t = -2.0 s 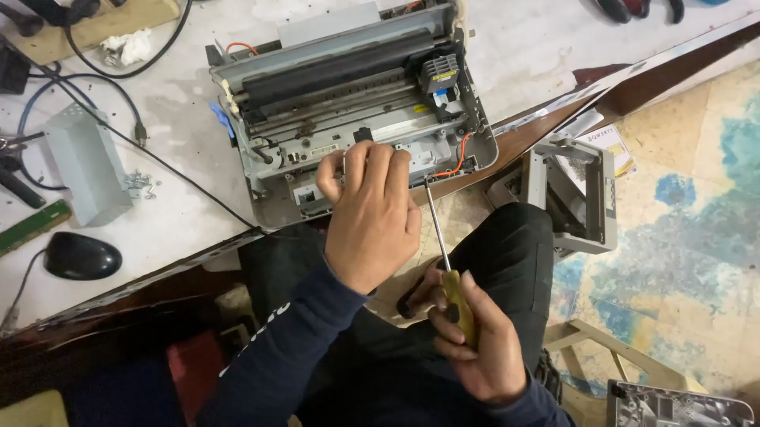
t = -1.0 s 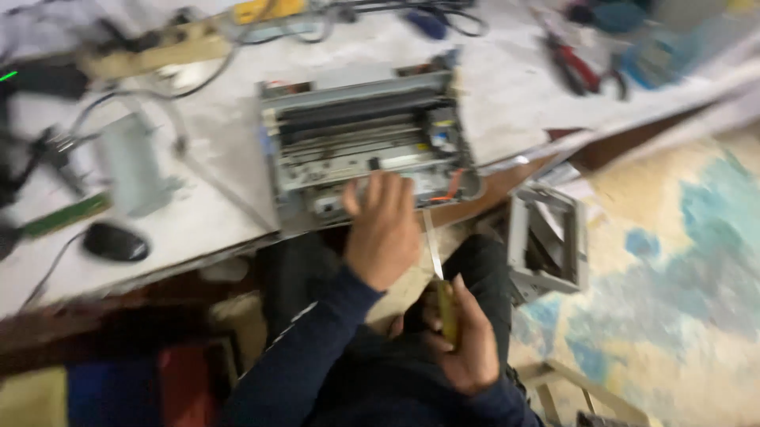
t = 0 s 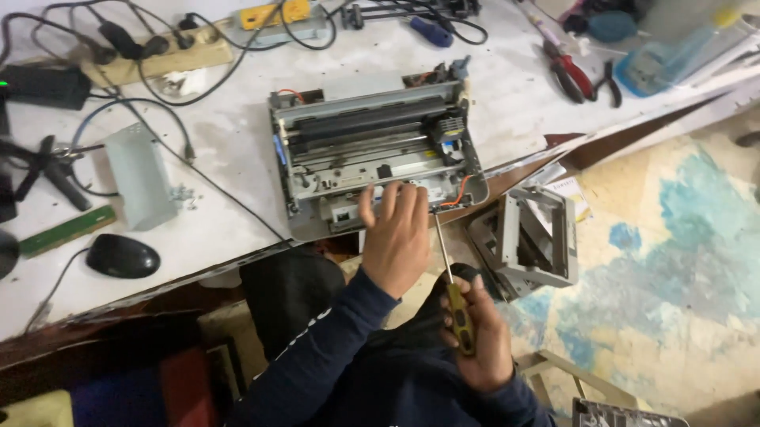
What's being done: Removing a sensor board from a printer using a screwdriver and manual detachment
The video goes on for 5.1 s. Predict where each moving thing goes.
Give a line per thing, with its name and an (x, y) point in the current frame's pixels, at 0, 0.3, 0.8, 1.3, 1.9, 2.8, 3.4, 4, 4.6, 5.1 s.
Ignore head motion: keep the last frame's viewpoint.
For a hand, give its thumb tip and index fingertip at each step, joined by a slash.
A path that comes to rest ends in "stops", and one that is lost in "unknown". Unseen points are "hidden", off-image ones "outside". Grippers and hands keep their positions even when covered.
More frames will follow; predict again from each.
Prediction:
yellow-handled screwdriver: (452, 289) (448, 288) (453, 289) (498, 288) (512, 123) (511, 116) stops
left hand: (414, 217)/(422, 197) (414, 212)/(425, 197) (416, 211)/(424, 199) (353, 274)/(358, 244) (291, 305)/(282, 288) (305, 279)/(291, 313) (188, 261)/(172, 246) (243, 242)/(232, 226) (341, 237)/(310, 201) (286, 248)/(282, 230)
right hand: (480, 279)/(457, 286) (453, 289)/(443, 274) (461, 285)/(440, 271) (498, 269)/(486, 280) (516, 128)/(523, 105) (431, 294)/(437, 282) (403, 309)/(405, 295) (406, 310)/(408, 297) (405, 308)/(408, 296) (415, 298)/(413, 282)

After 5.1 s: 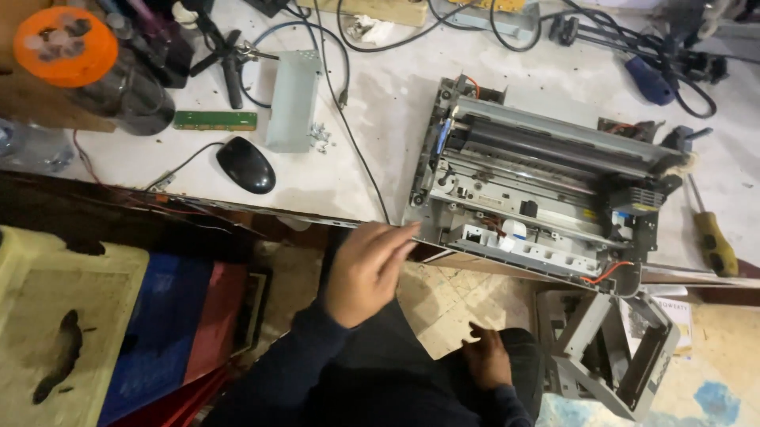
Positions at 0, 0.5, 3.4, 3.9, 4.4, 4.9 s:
yellow circuit board: (493, 4) (493, 4) (470, 230) (491, 309) (558, 303) (646, 294)
left hand: (412, 248)/(419, 228) (303, 230)/(294, 215) (432, 223)/(432, 214) (465, 316)/(456, 300) (477, 308)/(483, 259) (555, 274)/(558, 248)
right hand: (466, 344)/(471, 326) (476, 338)/(470, 324) (479, 365)/(479, 348) (529, 321)/(517, 309) (597, 306)/(586, 294) (678, 307)/(672, 292)

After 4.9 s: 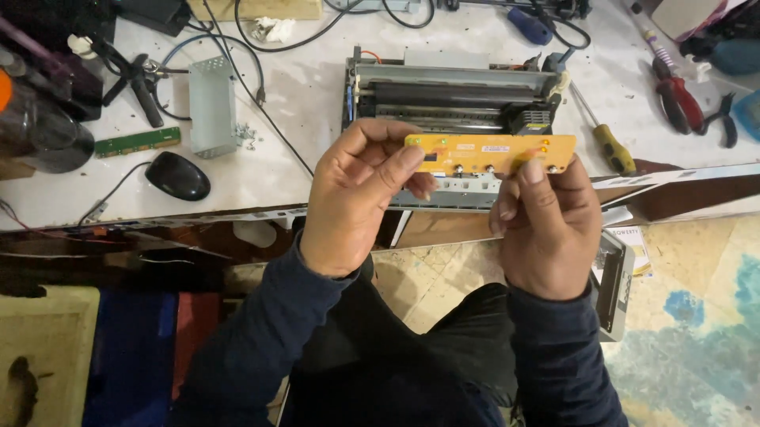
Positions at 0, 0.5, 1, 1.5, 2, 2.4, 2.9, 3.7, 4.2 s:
yellow circuit board: (489, 154) (329, 114) (387, 143) (391, 170) (384, 171) (385, 168) (389, 157) (391, 157) (396, 161)
left hand: (414, 158)/(416, 139) (330, 95)/(330, 85) (390, 143)/(393, 124) (402, 161)/(405, 144) (392, 157)/(397, 150) (398, 163)/(399, 144) (390, 168)/(390, 156) (394, 174)/(393, 147) (398, 175)/(401, 153)
right hand: (531, 167)/(526, 158) (447, 215)/(458, 192) (434, 196)/(438, 181) (424, 189)/(423, 186) stops

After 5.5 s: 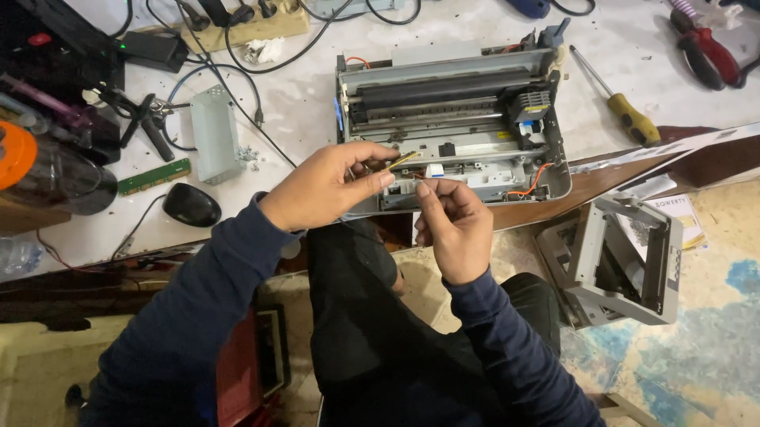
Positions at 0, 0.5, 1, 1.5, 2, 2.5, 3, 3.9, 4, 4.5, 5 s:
yellow circuit board: (392, 164) (393, 166) (371, 144) (378, 130) (410, 128) (419, 112) (425, 122) (448, 133) (457, 135) (454, 140) (458, 153)
left hand: (391, 173)/(399, 158) (391, 177)/(401, 160) (383, 173)/(390, 120) (374, 136)/(355, 110) (378, 130)/(377, 123) (388, 139)/(388, 115) (387, 138)/(391, 125) (401, 152)/(402, 127) (408, 154)/(408, 131) (411, 158)/(409, 140) (408, 157)/(406, 145)

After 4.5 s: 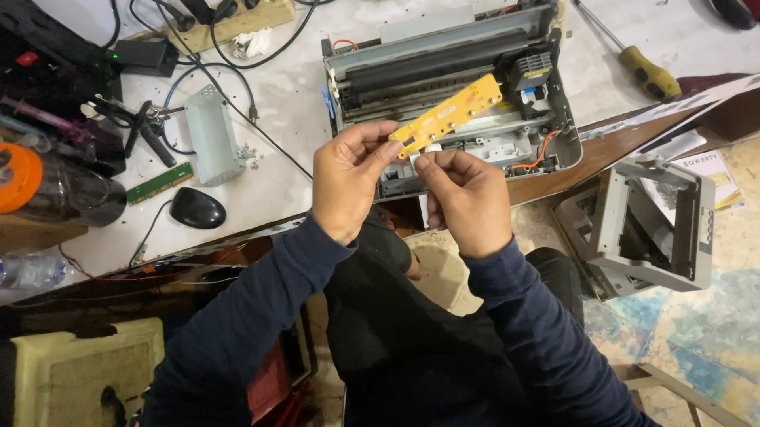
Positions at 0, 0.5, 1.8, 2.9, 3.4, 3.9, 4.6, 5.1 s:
yellow circuit board: (445, 116) (451, 130) (457, 131) (457, 129) (452, 125) (439, 113) (450, 125) (453, 128)
white ribbon cable: (427, 151) (420, 154) (420, 156) stops
left hand: (401, 140)/(398, 121) (398, 140)/(394, 127) (407, 153)/(406, 140) (405, 152)/(408, 141) (402, 155)/(401, 139) (393, 142)/(393, 129) (400, 151)/(398, 135) (402, 153)/(400, 137)

